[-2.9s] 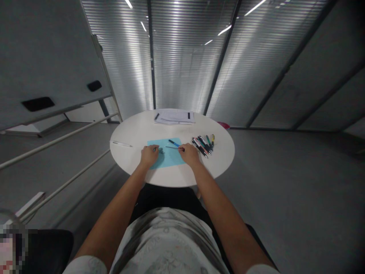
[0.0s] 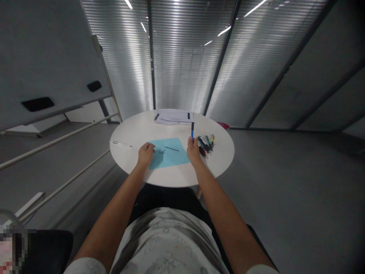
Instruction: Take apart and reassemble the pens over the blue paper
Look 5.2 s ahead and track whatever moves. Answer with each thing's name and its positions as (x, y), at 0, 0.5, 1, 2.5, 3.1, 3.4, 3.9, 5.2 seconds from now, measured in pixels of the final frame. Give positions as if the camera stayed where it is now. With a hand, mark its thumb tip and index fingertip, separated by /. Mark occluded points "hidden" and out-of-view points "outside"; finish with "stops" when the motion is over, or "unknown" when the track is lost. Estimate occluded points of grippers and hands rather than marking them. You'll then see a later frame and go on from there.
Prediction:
blue pen barrel with dark grip: (181, 141) (181, 140) (177, 149) (180, 145) (178, 148) (178, 149) (181, 146) (180, 146)
thin ink refill: (172, 148) (172, 148) (173, 146) (172, 140) (176, 145) (176, 144) (177, 146) hidden

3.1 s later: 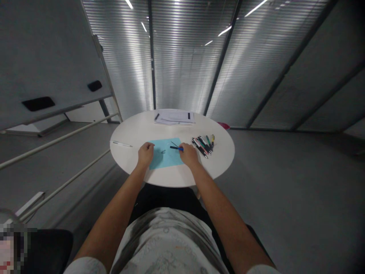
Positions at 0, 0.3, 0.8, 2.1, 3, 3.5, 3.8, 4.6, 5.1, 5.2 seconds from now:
blue pen barrel with dark grip: (178, 148) (178, 149) (181, 146) (180, 146) (178, 140) (178, 143) (178, 143) (176, 143) stops
right hand: (182, 150)/(179, 148) (181, 150)/(179, 148) (184, 148)/(182, 146) (181, 148)/(182, 148) (179, 143)/(180, 142) (177, 143)/(179, 144) (177, 143)/(179, 144) (178, 145)/(173, 140) stops

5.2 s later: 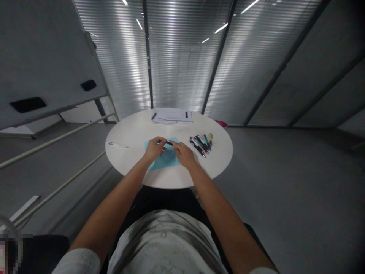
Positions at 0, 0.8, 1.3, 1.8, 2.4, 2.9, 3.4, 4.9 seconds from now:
thin ink refill: hidden (174, 146) (172, 145) (172, 146) (167, 137) (163, 143) (162, 144) (156, 144)
left hand: (167, 140)/(167, 141) (163, 138)/(163, 134) (137, 141)/(141, 142) (140, 143)/(144, 145) (161, 140)/(165, 141) (169, 146)/(171, 150) (167, 148)/(168, 151) (166, 146)/(168, 147)
right hand: (174, 147)/(170, 141) (177, 144)/(174, 141) (174, 151)/(175, 149) (178, 150)/(176, 148) (175, 144)/(173, 142) (171, 147)/(168, 146) (171, 150)/(169, 147) (168, 150)/(171, 155)

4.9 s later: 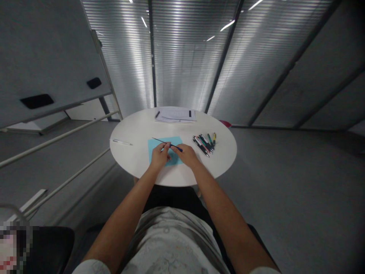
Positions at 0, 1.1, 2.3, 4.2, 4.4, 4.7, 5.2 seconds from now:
blue pen barrel with dark grip: (177, 148) (177, 148) (184, 143) (180, 146) (182, 145) (181, 144) (179, 146)
thin ink refill: (160, 141) (168, 143) (178, 137) (172, 141) (174, 138) (175, 139) (171, 142)
small pen tip cone: (164, 152) (164, 152) (164, 152) (148, 141) (145, 136) (160, 135) (165, 141)
left hand: (170, 143)/(171, 145) (170, 144)/(173, 146) (163, 146)/(159, 141) (152, 137)/(152, 137) (150, 133)/(150, 133) (161, 130)/(160, 132) (166, 138)/(165, 139)
right hand: (171, 148)/(175, 153) (172, 148)/(174, 153) (180, 141)/(178, 140) (176, 145)/(175, 146) (178, 143)/(176, 144) (177, 143)/(176, 144) (175, 146)/(173, 146)

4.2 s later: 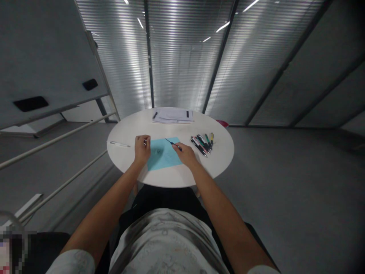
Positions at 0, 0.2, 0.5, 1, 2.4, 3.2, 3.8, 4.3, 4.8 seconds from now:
small pen tip cone: (145, 142) (142, 138) (157, 136) (163, 142) (163, 144) (165, 145) stops
left hand: (149, 138)/(150, 138) (147, 134)/(147, 135) (158, 131)/(157, 133) (163, 139)/(163, 141) (164, 140)/(163, 142) (163, 140)/(162, 142) (165, 141)/(164, 142) stops
right hand: (174, 146)/(173, 147) (175, 144)/(174, 145) (175, 144)/(173, 145) (172, 147)/(171, 147) (173, 150)/(167, 144) (170, 150)/(165, 146) (169, 149)/(167, 149) (172, 148)/(168, 147) (172, 148)/(168, 146)

